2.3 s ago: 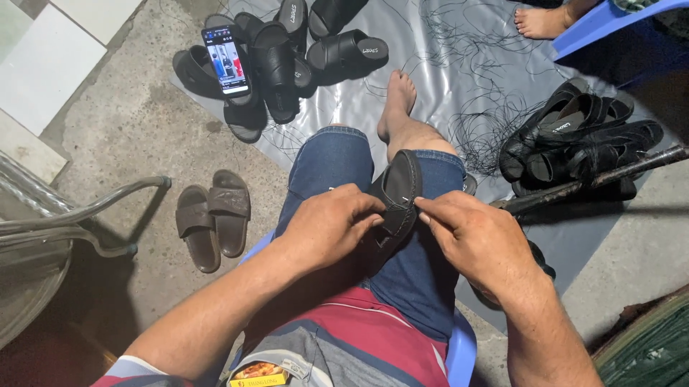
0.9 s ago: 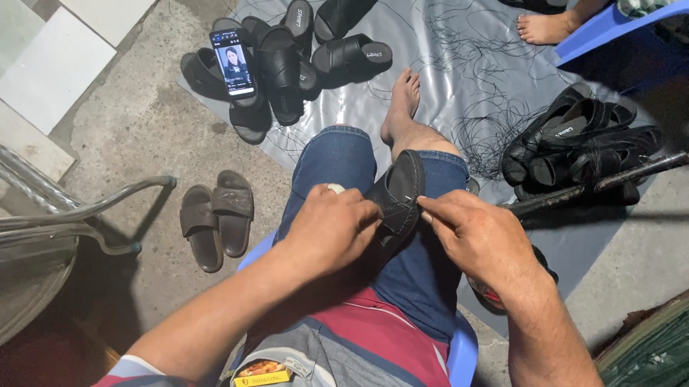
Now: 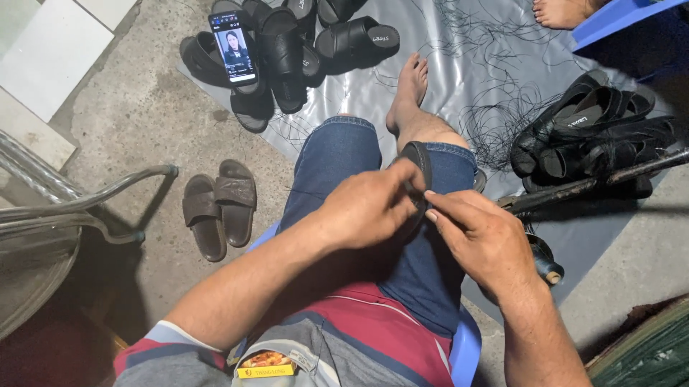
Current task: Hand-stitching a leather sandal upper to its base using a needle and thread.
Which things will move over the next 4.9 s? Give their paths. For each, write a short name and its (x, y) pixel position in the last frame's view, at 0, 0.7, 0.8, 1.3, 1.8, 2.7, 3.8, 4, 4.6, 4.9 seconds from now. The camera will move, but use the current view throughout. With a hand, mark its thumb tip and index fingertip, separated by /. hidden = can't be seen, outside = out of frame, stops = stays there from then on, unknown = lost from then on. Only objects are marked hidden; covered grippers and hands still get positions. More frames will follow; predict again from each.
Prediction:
black leather sandal: (407, 193) (395, 203) (395, 203) (398, 200) (399, 197) (392, 204) (401, 196) (402, 200) (407, 190) (392, 206)
wood and brass stitching awl: hidden (470, 211) (471, 206) (459, 208) (448, 194) (537, 204) (459, 207) (461, 212) (473, 221) (460, 214)
black stitching thread: (312, 196) (427, 199) (428, 199) (422, 200) (407, 194) (450, 181) (426, 196) (428, 201) hidden hidden
left hand: (407, 202)/(413, 184) (388, 195)/(386, 186) (385, 204)/(382, 192) (385, 220)/(387, 201) (389, 192)/(391, 180) (369, 193)/(381, 190) (401, 205)/(397, 173) (405, 201)/(408, 190) (418, 228)/(427, 193) (269, 134)/(279, 136)
right hand: (431, 213)/(424, 194) (441, 214)/(444, 188) (438, 206)/(440, 197) (430, 203)/(430, 207) (424, 192)/(422, 186) (542, 157)/(560, 139) (435, 203)/(430, 196) (434, 204)/(429, 199) (445, 218)/(443, 221) (499, 191)/(481, 170)

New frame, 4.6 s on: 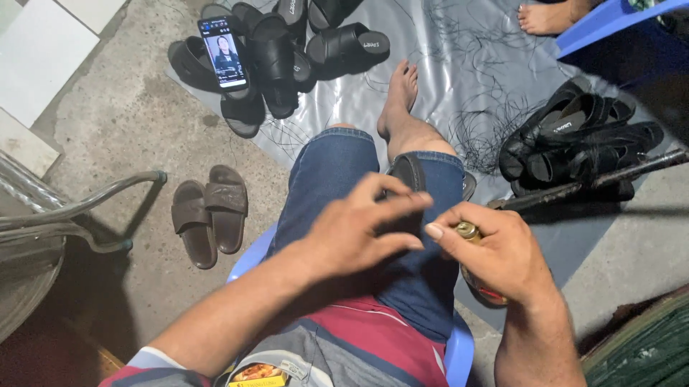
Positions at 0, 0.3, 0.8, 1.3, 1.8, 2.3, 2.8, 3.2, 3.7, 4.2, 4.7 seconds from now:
black leather sandal: (401, 199) (386, 216) (402, 201) (403, 197) (406, 194) (406, 190) (405, 194) (404, 201) (407, 201) (408, 205) (393, 210)
wood and brass stitching awl: (466, 230) (453, 223) (432, 213) (429, 209) (437, 209) (434, 207) (432, 210) (432, 210) (431, 206) (454, 209) (477, 212)
black stitching thread: hidden hidden hidden hidden hidden hidden hidden hidden (328, 191) (380, 199) (432, 206)
left hand: (413, 238)/(421, 204) (263, 145)/(272, 145) (410, 231)/(404, 208) (410, 219)/(411, 210) (422, 217)/(419, 213) (419, 216)/(419, 213) (415, 220)/(418, 216) (380, 215)/(377, 210) (403, 200)/(405, 191) (416, 205)/(426, 199) (386, 207)/(390, 181)
right hand: (439, 227)/(437, 230) (492, 201)/(473, 181) (456, 231)/(428, 207) (458, 226)/(426, 203) (457, 222)/(435, 204) (455, 213)/(430, 201) (444, 214)/(431, 205) (440, 219)/(429, 206) (437, 217)/(426, 202) (458, 228)/(437, 205) (446, 212)/(443, 203)

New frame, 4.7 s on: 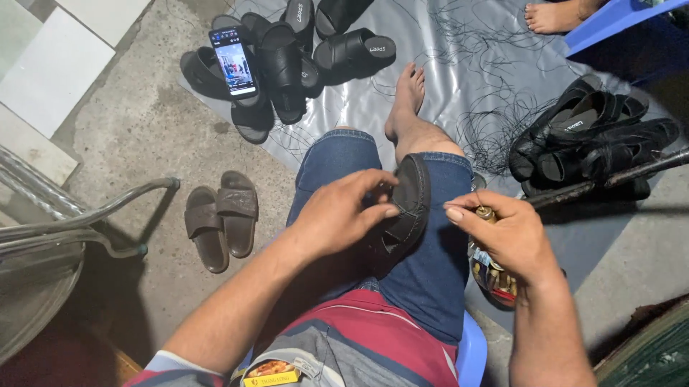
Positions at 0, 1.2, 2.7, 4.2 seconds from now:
black leather sandal: (401, 212) (395, 216) (420, 224) (396, 211)
wood and brass stitching awl: (484, 213) (457, 219) (476, 271) (564, 182)
black stitching thread: (439, 207) (392, 213) hidden hidden
left hand: (394, 208)/(398, 183) (362, 222)/(366, 223) (426, 286)/(433, 232) (296, 163)/(295, 174)
right hand: (453, 213)/(451, 204) (440, 215)/(437, 191) (449, 257)/(448, 252) (561, 182)/(563, 174)

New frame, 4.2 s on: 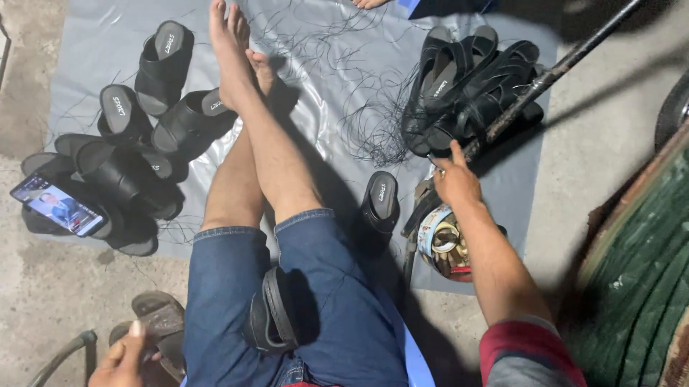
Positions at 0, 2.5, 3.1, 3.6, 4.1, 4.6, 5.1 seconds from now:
wood and brass stitching awl: (439, 172) (463, 325) outside outside outside (354, 384) (355, 386)
black stitching thread: hidden (322, 341) outside outside outside outside outside
right hand: (436, 175)/(436, 163) (423, 321)/(416, 310) outside outside/(340, 380) outside (324, 386)/(323, 382) outside

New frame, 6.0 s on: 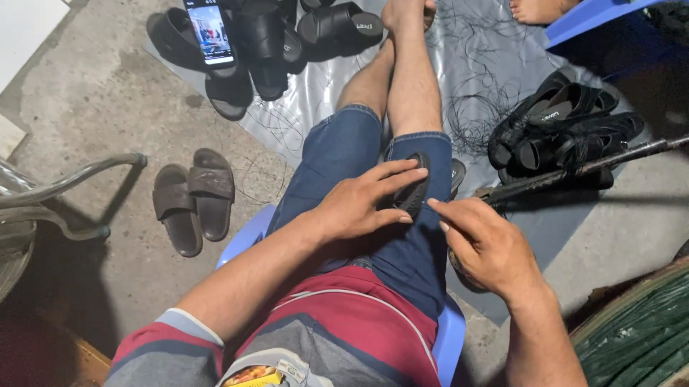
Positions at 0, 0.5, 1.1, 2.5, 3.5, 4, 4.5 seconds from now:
black leather sandal: (405, 193) (414, 184) (416, 183) (418, 184) (417, 184) (402, 184) (404, 186)
wood and brass stitching awl: (447, 220) (451, 205) (451, 203) (444, 200) (443, 198) (440, 203) (460, 222)
black stitching thread: (264, 183) (277, 171) (285, 168) (276, 174) (276, 169) (278, 175) (406, 256)
left hand: (411, 220)/(422, 167) (420, 204)/(427, 164) (423, 202)/(429, 164) (428, 195)/(435, 168) (427, 198)/(433, 165) (385, 199)/(380, 167) (400, 247)/(410, 229)
right hand: (443, 223)/(431, 200) (455, 214)/(444, 197) (455, 212)/(443, 195) (451, 207)/(444, 194) (442, 200)/(439, 191) (437, 215)/(436, 194) (423, 266)/(403, 270)

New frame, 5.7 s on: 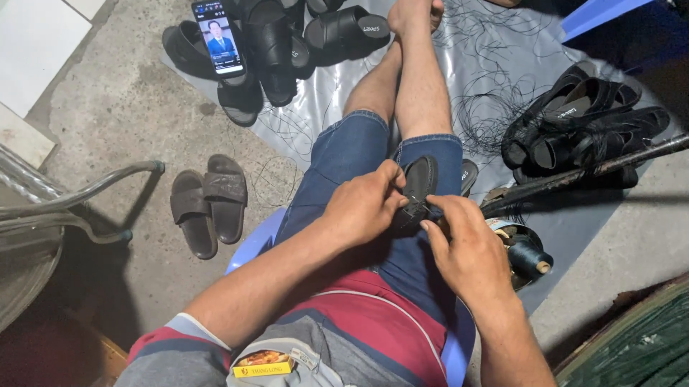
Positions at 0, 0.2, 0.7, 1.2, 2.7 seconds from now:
black leather sandal: (411, 198) (414, 194) (406, 200) (396, 202) (396, 202)
wood and brass stitching awl: (437, 218) (434, 216) hidden hidden (444, 344)
black stitching thread: (291, 183) (334, 192) (447, 217) (467, 203) (408, 356)
left hand: (403, 202)/(399, 188) (411, 211)/(411, 199) (380, 224)/(382, 209) (264, 171)/(264, 167) outside
right hand: (425, 223)/(430, 198) (430, 224)/(429, 203) (516, 230)/(491, 199) (453, 39)/(452, 35) (427, 310)/(414, 267)

